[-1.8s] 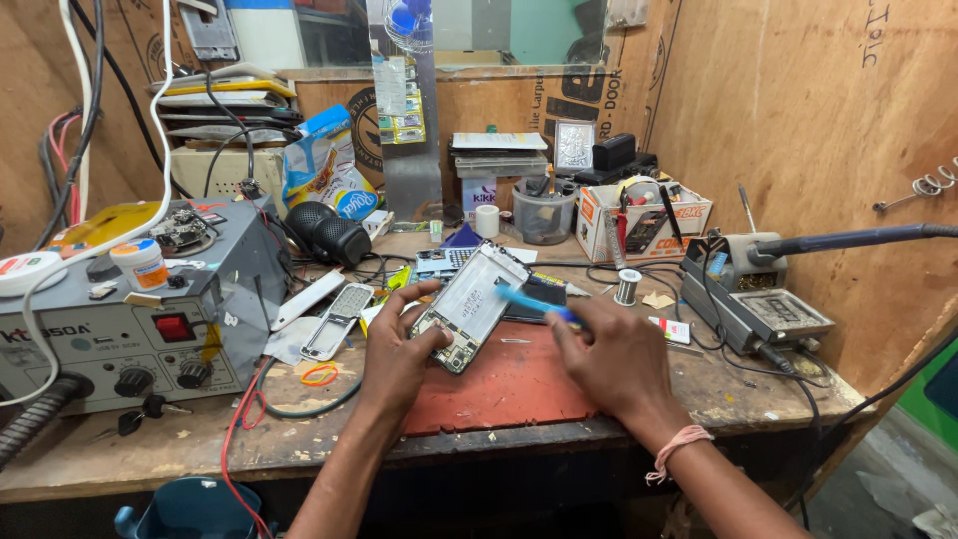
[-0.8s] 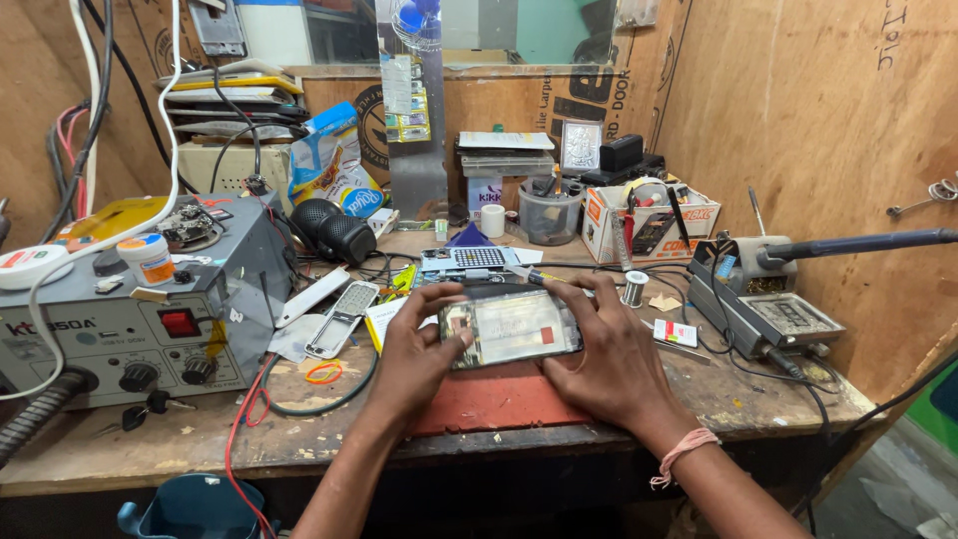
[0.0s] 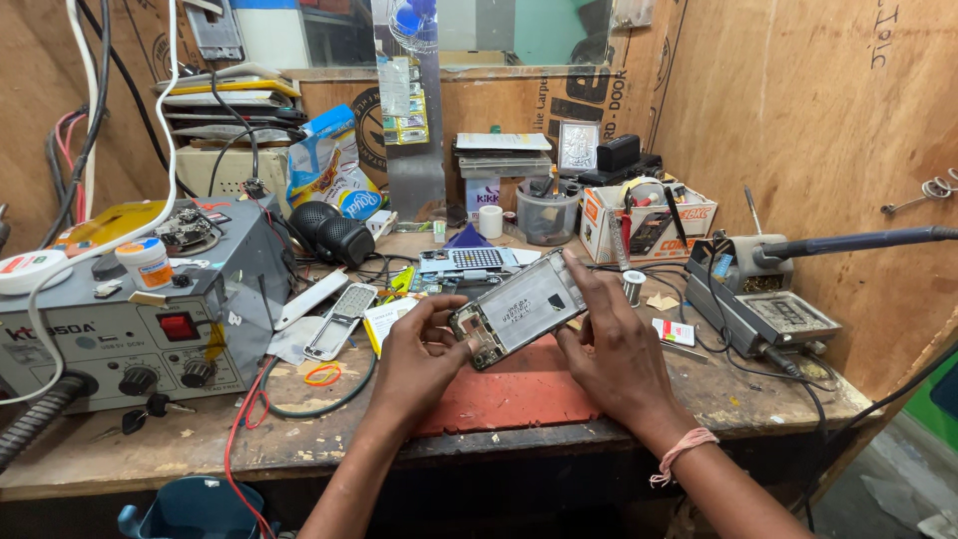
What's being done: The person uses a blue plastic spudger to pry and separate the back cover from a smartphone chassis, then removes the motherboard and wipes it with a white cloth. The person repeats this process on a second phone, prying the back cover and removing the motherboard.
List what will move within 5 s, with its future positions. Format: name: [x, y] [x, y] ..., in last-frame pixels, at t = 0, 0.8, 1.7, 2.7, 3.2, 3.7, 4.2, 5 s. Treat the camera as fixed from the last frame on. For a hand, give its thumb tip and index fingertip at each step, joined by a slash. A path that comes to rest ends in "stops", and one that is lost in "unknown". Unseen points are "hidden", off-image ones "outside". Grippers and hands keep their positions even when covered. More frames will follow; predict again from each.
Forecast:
small phone motherboard: [476, 335] [502, 349] [508, 349] [509, 351] [511, 353] stops
left hand: [477, 343]/[467, 302] [495, 359]/[478, 332] [498, 362]/[496, 321] [492, 363]/[502, 323] [493, 360]/[503, 320] [499, 358]/[507, 324] [495, 367]/[511, 323] [489, 368]/[522, 324]
right hand: [562, 334]/[570, 249] [549, 332]/[542, 330] [534, 344]/[529, 338] [533, 349]/[524, 340] [537, 351]/[522, 330] [542, 345]/[524, 328] [542, 347]/[524, 331] [541, 340]/[539, 352]

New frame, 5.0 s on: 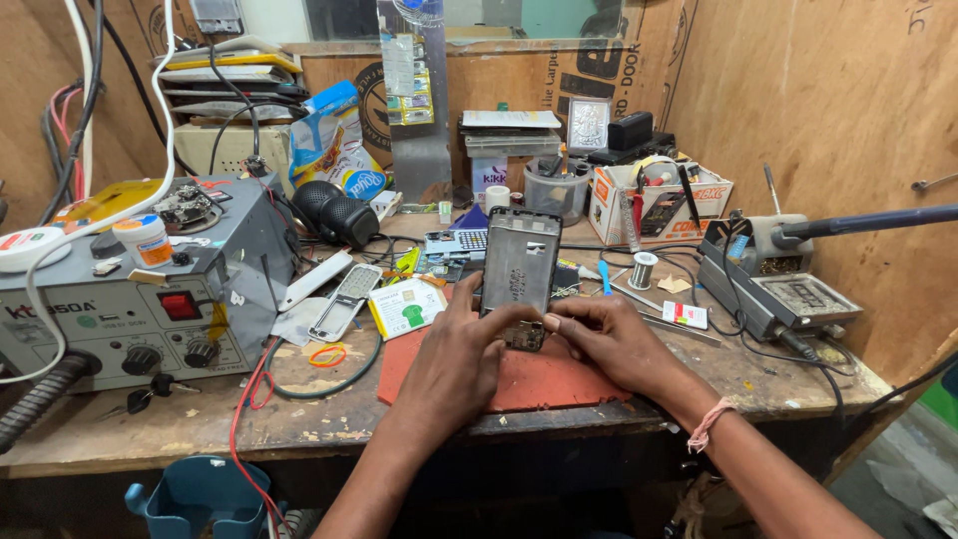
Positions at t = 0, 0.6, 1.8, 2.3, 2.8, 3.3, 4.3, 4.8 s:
silver smartphone chassis: [519, 275] [517, 276] [534, 281] [548, 284] [571, 295] [572, 300] [573, 289] [543, 295]
small phone motherboard: [524, 335] [519, 334] [512, 332] [513, 328] [516, 311] [516, 320] [515, 302] [485, 304]
left hand: [496, 351]/[530, 307] [496, 345]/[517, 308] [526, 358]/[485, 282] [515, 352]/[501, 285] [508, 342]/[501, 299] [506, 352]/[505, 322] [504, 335]/[505, 308] [506, 322]/[472, 281]
right hand: [549, 323]/[546, 335] [546, 322]/[549, 334] [541, 335]/[550, 341] [543, 343]/[545, 348] [563, 311]/[566, 335] [576, 304]/[575, 323] [576, 298]/[569, 318] [563, 315]/[571, 318]

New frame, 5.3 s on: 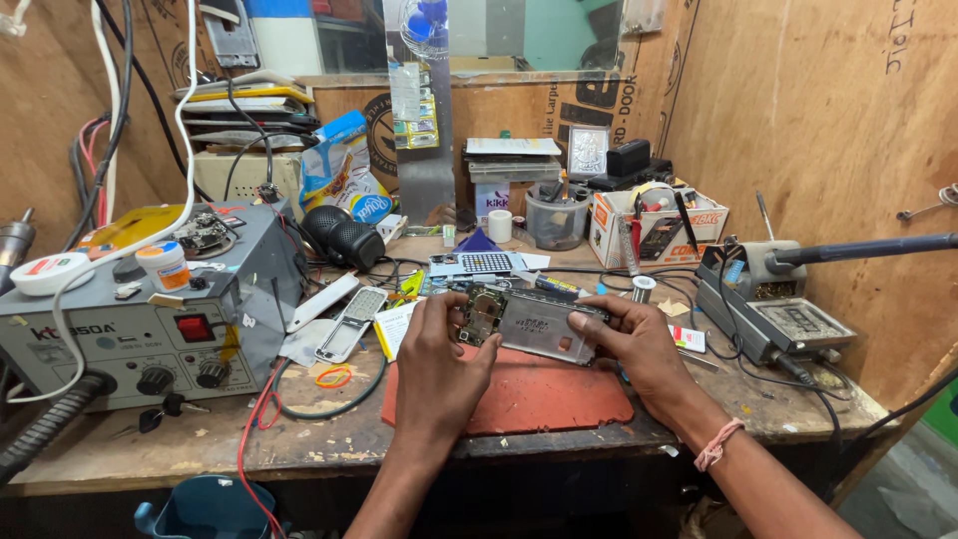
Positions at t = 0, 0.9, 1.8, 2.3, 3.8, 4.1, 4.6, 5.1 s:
silver smartphone chassis: [536, 325] [539, 330] [540, 332] [546, 328] [553, 313] [553, 312] [585, 320] [575, 305]
small phone motherboard: [481, 316] [474, 326] [467, 326] [461, 324] [480, 332] [483, 333] [485, 336] [474, 345]
left hand: [496, 339]/[464, 300] [486, 341]/[462, 304] [469, 343]/[454, 303] [465, 339]/[454, 301] [496, 351]/[470, 308] [497, 352]/[475, 309] [493, 352]/[473, 319] [481, 358]/[454, 332]
right hand: [575, 318]/[569, 313] [575, 322]/[568, 310] [575, 321]/[568, 311] [582, 316]/[575, 309] [593, 334]/[580, 312] [594, 335]/[581, 314] [629, 303]/[628, 283] [613, 308]/[601, 287]

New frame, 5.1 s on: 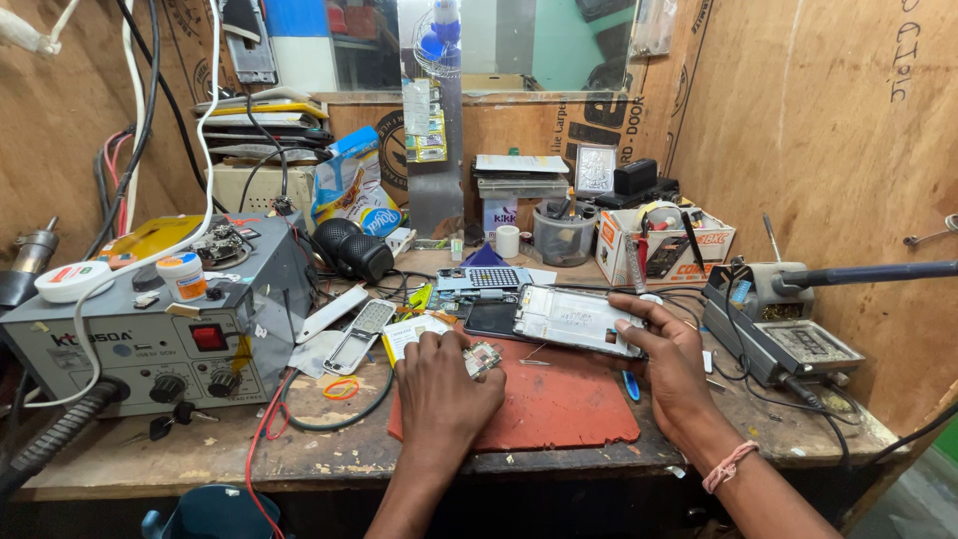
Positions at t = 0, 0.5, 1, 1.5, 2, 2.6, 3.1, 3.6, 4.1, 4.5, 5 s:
silver smartphone chassis: [581, 322] [563, 331] [561, 326] [550, 334] [491, 306] [506, 325] [495, 320] [491, 318] [516, 338] [522, 341] [507, 344]
small metal pin: [534, 362] [534, 362] [534, 362] [534, 362] [534, 362] [533, 365] [530, 364] [534, 353] [570, 320] [581, 317] [562, 336]
left hand: [487, 373]/[460, 346] [487, 361]/[457, 337] [475, 361]/[479, 354] [499, 351]/[480, 321] [462, 330]/[450, 320] [484, 349]/[465, 328] [475, 343]/[458, 324] [461, 335]/[445, 319] [492, 358]/[480, 362] [495, 366]/[473, 366] [494, 360]/[467, 323]
right hand: [619, 326]/[608, 304] [599, 339]/[613, 287] [599, 337]/[607, 295] [593, 345]/[598, 310] [586, 344]/[587, 334] [548, 373]/[557, 368] [542, 369]/[548, 364] [545, 367]/[560, 363] [574, 331]/[575, 302] [590, 325]/[574, 294] [563, 336]/[573, 334]

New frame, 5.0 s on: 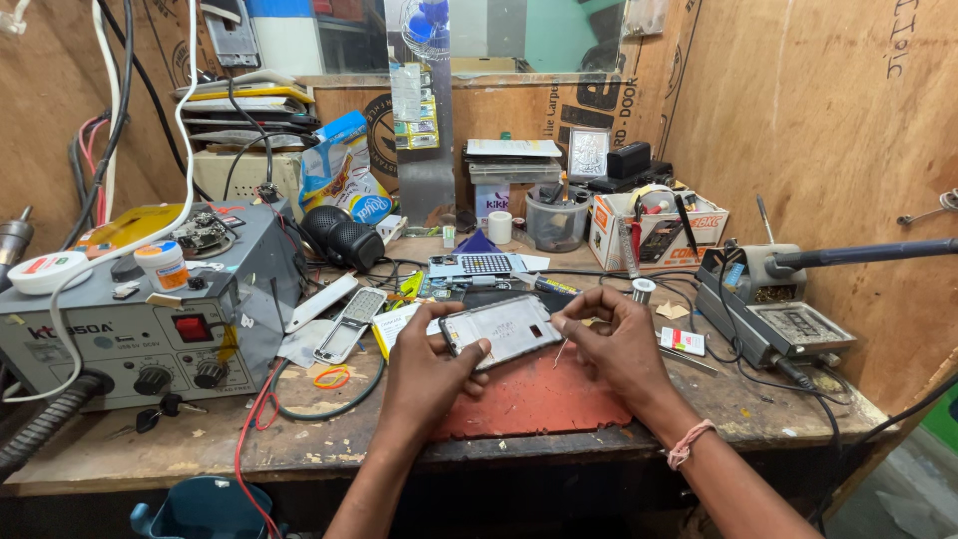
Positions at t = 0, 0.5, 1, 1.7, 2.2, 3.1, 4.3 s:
silver smartphone chassis: [500, 331] [491, 324] [486, 317] [506, 318] [507, 320] stops
small metal pin: [555, 322] [539, 326] [531, 329] hidden hidden hidden hidden
left hand: [487, 346]/[460, 310] [495, 361]/[474, 325] [480, 347]/[475, 318] [510, 302]/[494, 302] [509, 303]/[492, 300] [514, 310]/[498, 302] [514, 311]/[499, 300]
right hand: [556, 322]/[566, 319] [551, 328]/[549, 313] [542, 336]/[536, 321] [572, 313]/[573, 302] [556, 325]/[551, 311] [563, 322]/[560, 312] [563, 320]/[558, 311]

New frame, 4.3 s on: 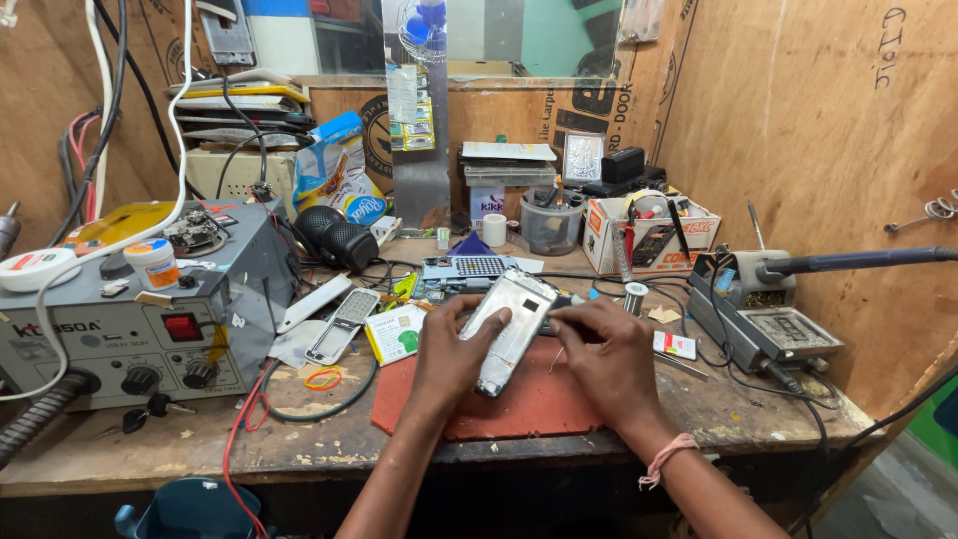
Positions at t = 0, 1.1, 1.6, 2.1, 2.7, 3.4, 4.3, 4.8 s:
left hand: [507, 313]/[493, 303] [499, 305]/[484, 299] [494, 303]/[484, 299] [495, 303]/[489, 295] [498, 305]/[492, 296] [515, 317]/[501, 299] [536, 349]/[509, 289] [489, 319]/[477, 290]
right hand: [557, 323]/[552, 314] [543, 343]/[535, 330] [535, 347]/[531, 336] [553, 323]/[553, 306] [538, 350]/[533, 339] [538, 342]/[539, 331] [551, 328]/[550, 312] [548, 328]/[545, 313]

